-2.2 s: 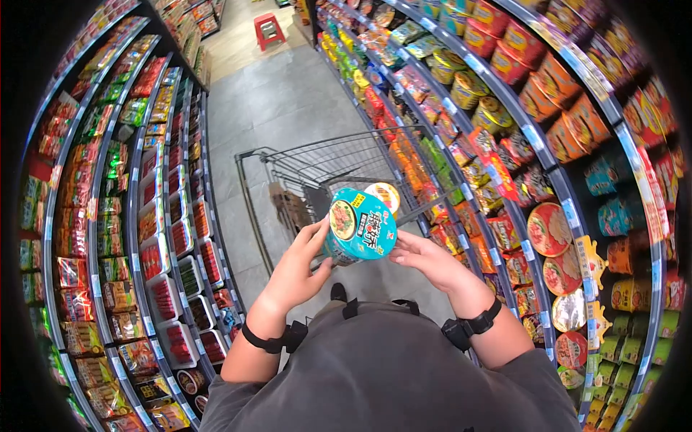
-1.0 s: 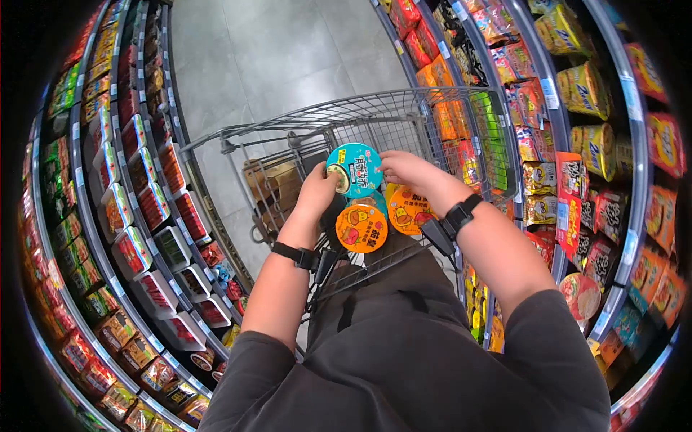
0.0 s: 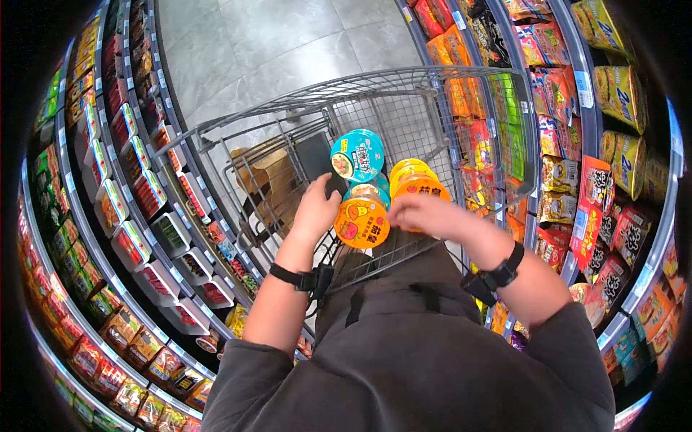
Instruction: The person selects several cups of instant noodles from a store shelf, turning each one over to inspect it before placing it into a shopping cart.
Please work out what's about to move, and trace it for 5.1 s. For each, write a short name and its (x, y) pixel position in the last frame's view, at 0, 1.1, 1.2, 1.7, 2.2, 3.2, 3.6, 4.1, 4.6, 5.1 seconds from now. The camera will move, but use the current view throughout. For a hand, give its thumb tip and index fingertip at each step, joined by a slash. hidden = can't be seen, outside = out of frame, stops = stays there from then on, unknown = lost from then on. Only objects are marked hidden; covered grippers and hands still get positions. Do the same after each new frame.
orange instant noodle cup: (361, 222) (368, 353) (379, 382) (463, 430) (518, 418) (582, 397) (586, 380) stops
left hand: (336, 192)/(328, 177) (326, 382)/(321, 354) (344, 416)/(340, 392) outside outside/(540, 420) (569, 410)/(595, 401) (580, 391)/(599, 384) (577, 391)/(601, 383) (560, 403)/(578, 406) (505, 422)/(523, 424)
right hand: (397, 220)/(389, 222) (422, 371)/(407, 367) (436, 398)/(419, 395) outside outside/(521, 420) (560, 416)/(575, 412) (570, 401)/(583, 396) (569, 401)/(582, 394) (534, 412)/(547, 408) (514, 413)/(519, 407)

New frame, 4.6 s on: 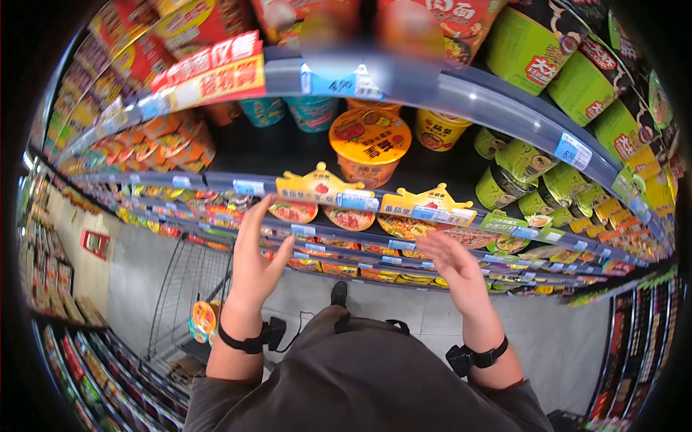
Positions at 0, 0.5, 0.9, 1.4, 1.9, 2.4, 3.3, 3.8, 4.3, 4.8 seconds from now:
orange instant noodle cup: (203, 316) (203, 316) (203, 316) (203, 316) (203, 316) (204, 315) (151, 342) (157, 376) (202, 373) (324, 335)
left hand: (287, 240)/(271, 197) (214, 342)/(192, 322) (161, 391)/(146, 379) (169, 393)/(159, 383) (192, 352)/(187, 344) (206, 330)/(207, 328) (157, 356)/(144, 339) (150, 381)/(148, 362) (194, 379)/(186, 349) (308, 357)/(286, 307)
right hand: (434, 263)/(430, 231) (386, 319)/(372, 306) (259, 341)/(253, 335) (196, 344)/(198, 335) (197, 311)/(199, 300) (199, 311)/(204, 308) (151, 329)/(156, 326) (163, 379)/(162, 354) (223, 390)/(218, 359) (361, 375)/(371, 323)

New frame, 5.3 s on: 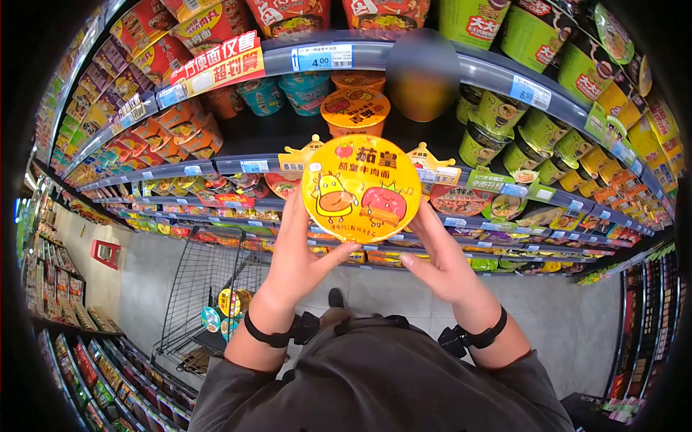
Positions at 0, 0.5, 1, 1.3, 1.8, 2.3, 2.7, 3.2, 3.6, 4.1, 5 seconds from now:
orange instant noodle cup: (360, 189) (342, 106) (347, 101) (348, 104) (340, 96) stops
left hand: (355, 248)/(321, 185) (341, 148)/(314, 103) (344, 116)/(327, 85) (349, 114)/(332, 87) (304, 165)/(276, 121) (232, 278)/(214, 255) (182, 331)/(168, 317) (162, 387)/(151, 380) (174, 377)/(165, 370) (193, 341)/(189, 339) (191, 329)/(188, 329)
right hand: (403, 257)/(411, 192) (382, 155)/(391, 102) (380, 120)/(390, 85) (380, 116)/(384, 86) (417, 169)/(413, 128) (399, 262)/(385, 252) (318, 291)/(306, 285) (202, 337)/(200, 334) (191, 340)/(190, 338) (195, 311)/(200, 309) (203, 312)/(206, 305)

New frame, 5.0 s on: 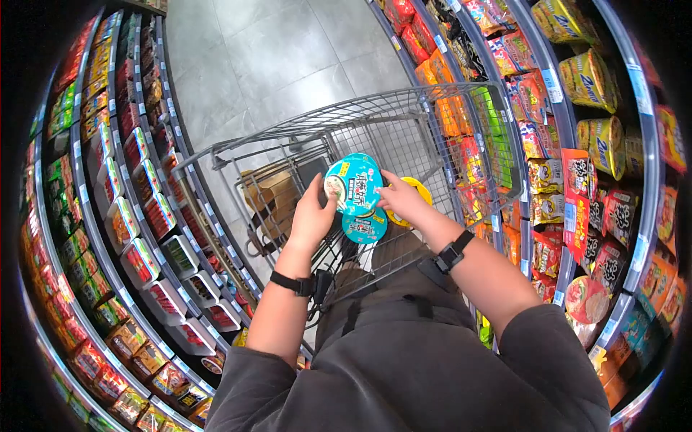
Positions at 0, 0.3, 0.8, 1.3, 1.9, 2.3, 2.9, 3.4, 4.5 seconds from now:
teal instant noodle cup: (354, 185) (356, 237) (395, 378) (496, 387) (574, 391) (607, 378) (634, 327) (634, 321) (637, 318)
left hand: (333, 196)/(318, 176) (321, 271)/(303, 224) (374, 420)/(367, 381) (482, 409)/(509, 379) (566, 406)/(589, 393) (588, 392)/(618, 388) (627, 338)/(655, 317) (626, 334)/(653, 311) (471, 403)/(478, 397)
right hand: (379, 192)/(383, 173) (392, 231)/(382, 214) (456, 391)/(435, 388) (508, 415)/(511, 390) (553, 415)/(573, 396) (579, 404)/(602, 390) (624, 355)/(636, 340) (624, 347)/(637, 333) (547, 380)/(550, 372)

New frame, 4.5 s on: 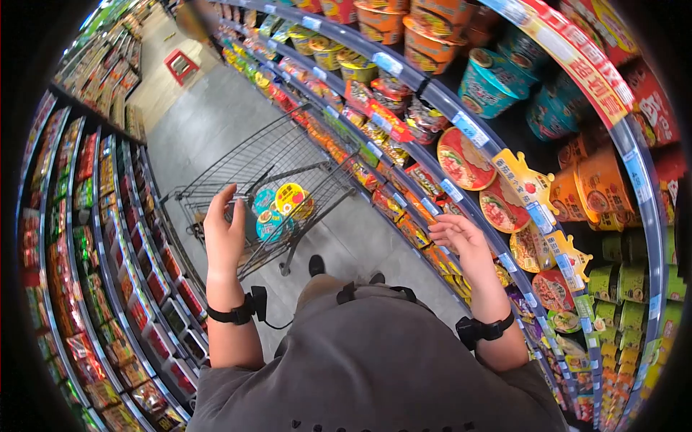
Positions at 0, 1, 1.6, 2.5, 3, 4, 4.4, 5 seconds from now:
teal instant noodle cup: (270, 226) (270, 226) (270, 226) (252, 221) (198, 208) (332, 222) (482, 234) (553, 170)
left hand: (239, 201)/(233, 186) (176, 254)/(171, 243) (238, 223)/(233, 216) (237, 218)/(236, 217) (181, 226)/(176, 198) (309, 240)/(315, 180) (454, 244)/(467, 189) (512, 195)/(538, 128)
right hand: (448, 231)/(438, 218) (239, 223)/(241, 214) (265, 214)/(268, 218) (261, 214)/(268, 218) (221, 188)/(221, 199) (348, 258)/(373, 215) (487, 284)/(513, 242) (549, 238)/(576, 197)

